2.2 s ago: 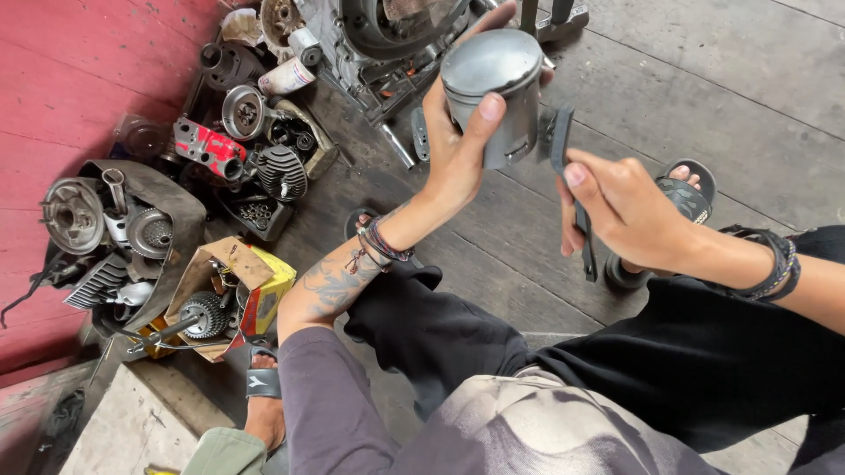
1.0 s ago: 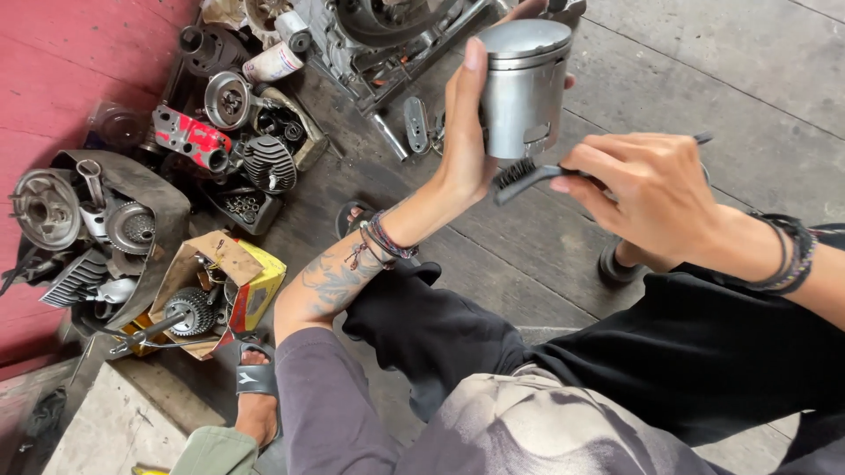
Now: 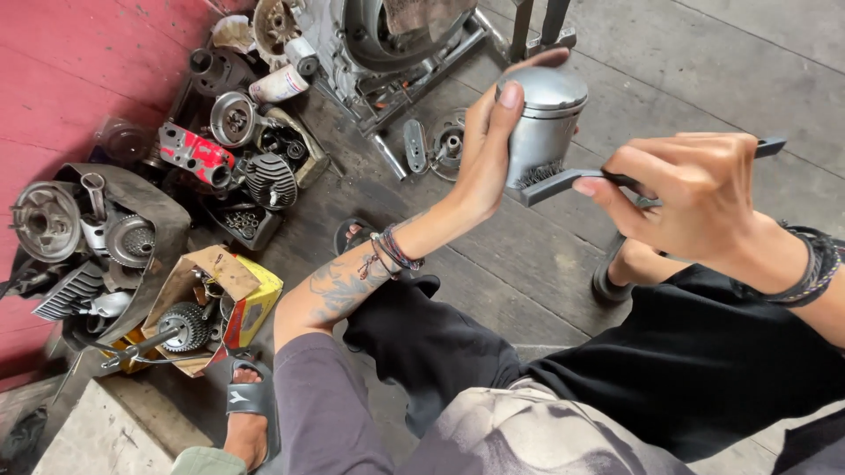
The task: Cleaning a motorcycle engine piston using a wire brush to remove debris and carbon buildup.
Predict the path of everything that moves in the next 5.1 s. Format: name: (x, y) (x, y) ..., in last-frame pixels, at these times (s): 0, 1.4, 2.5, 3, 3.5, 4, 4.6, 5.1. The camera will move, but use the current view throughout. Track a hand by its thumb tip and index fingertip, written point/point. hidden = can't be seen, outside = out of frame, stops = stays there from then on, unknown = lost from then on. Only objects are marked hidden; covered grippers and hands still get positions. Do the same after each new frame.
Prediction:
silver engine piston: (541, 125) (548, 141) (533, 190) (540, 172) (543, 139) (535, 125) (539, 117) (495, 95)
black-handled wire brush: (647, 172) (684, 146) (661, 135) (670, 165) (645, 181) (688, 121) (667, 121) (602, 185)
left hand: (518, 90)/(561, 57) (512, 120)/(567, 35) (442, 124)/(605, 52) (461, 150)/(577, 54) (520, 181)/(507, 39) (556, 182)/(494, 29) (557, 161)/(483, 30) (535, 148)/(512, 35)
right hand: (589, 165)/(630, 181) (633, 137)/(673, 160) (630, 144)/(653, 153) (629, 175)/(664, 184) (611, 171)/(657, 198) (650, 117)/(672, 127) (624, 117)/(643, 129) (580, 184)/(574, 174)

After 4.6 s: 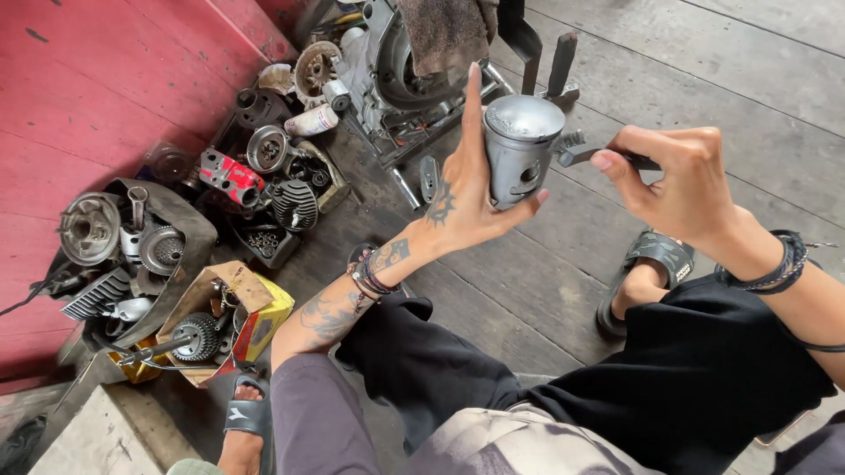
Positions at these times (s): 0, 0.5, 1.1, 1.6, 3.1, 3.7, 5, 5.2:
silver engine piston: (520, 149) (484, 130) (551, 152) (529, 145) (535, 167) (535, 167) (536, 156) (542, 159)
black-handled wire brush: (631, 157) (574, 208) (669, 155) (656, 148) (648, 172) (651, 189) (648, 177) (645, 186)
left hand: (538, 188)/(472, 77) (518, 176)/(497, 83) (578, 201)/(522, 83) (549, 188)/(499, 83) (547, 223)/(532, 102) (551, 211)/(512, 97) (557, 205)/(530, 103) (551, 200)/(530, 103)
right hand: (594, 153)/(612, 163) (556, 207)/(550, 197) (613, 164)/(652, 178) (592, 155)/(633, 165) (601, 175)/(635, 185) (589, 179)/(641, 203) (617, 172)/(643, 195) (608, 188)/(635, 202)

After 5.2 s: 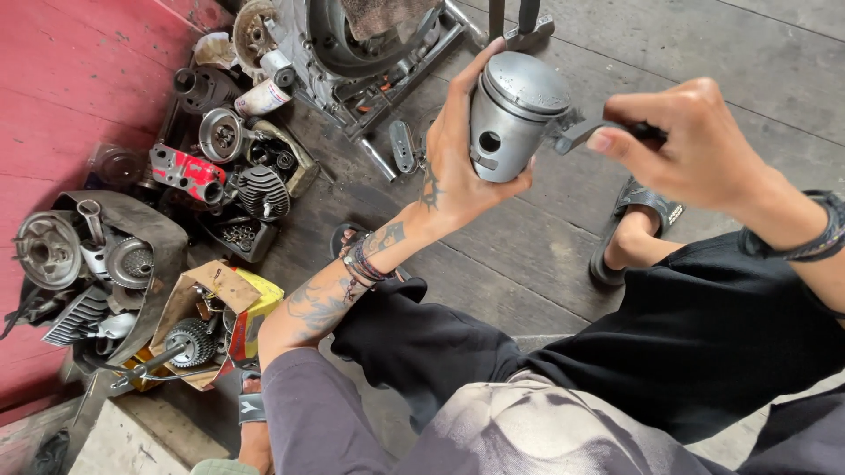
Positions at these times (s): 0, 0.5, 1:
silver engine piston: (515, 115) (517, 118) (503, 100)
black-handled wire brush: (634, 131) (656, 95) (647, 66)
right hand: (592, 138)/(623, 151) (619, 88)/(633, 126) (608, 67)/(628, 79)

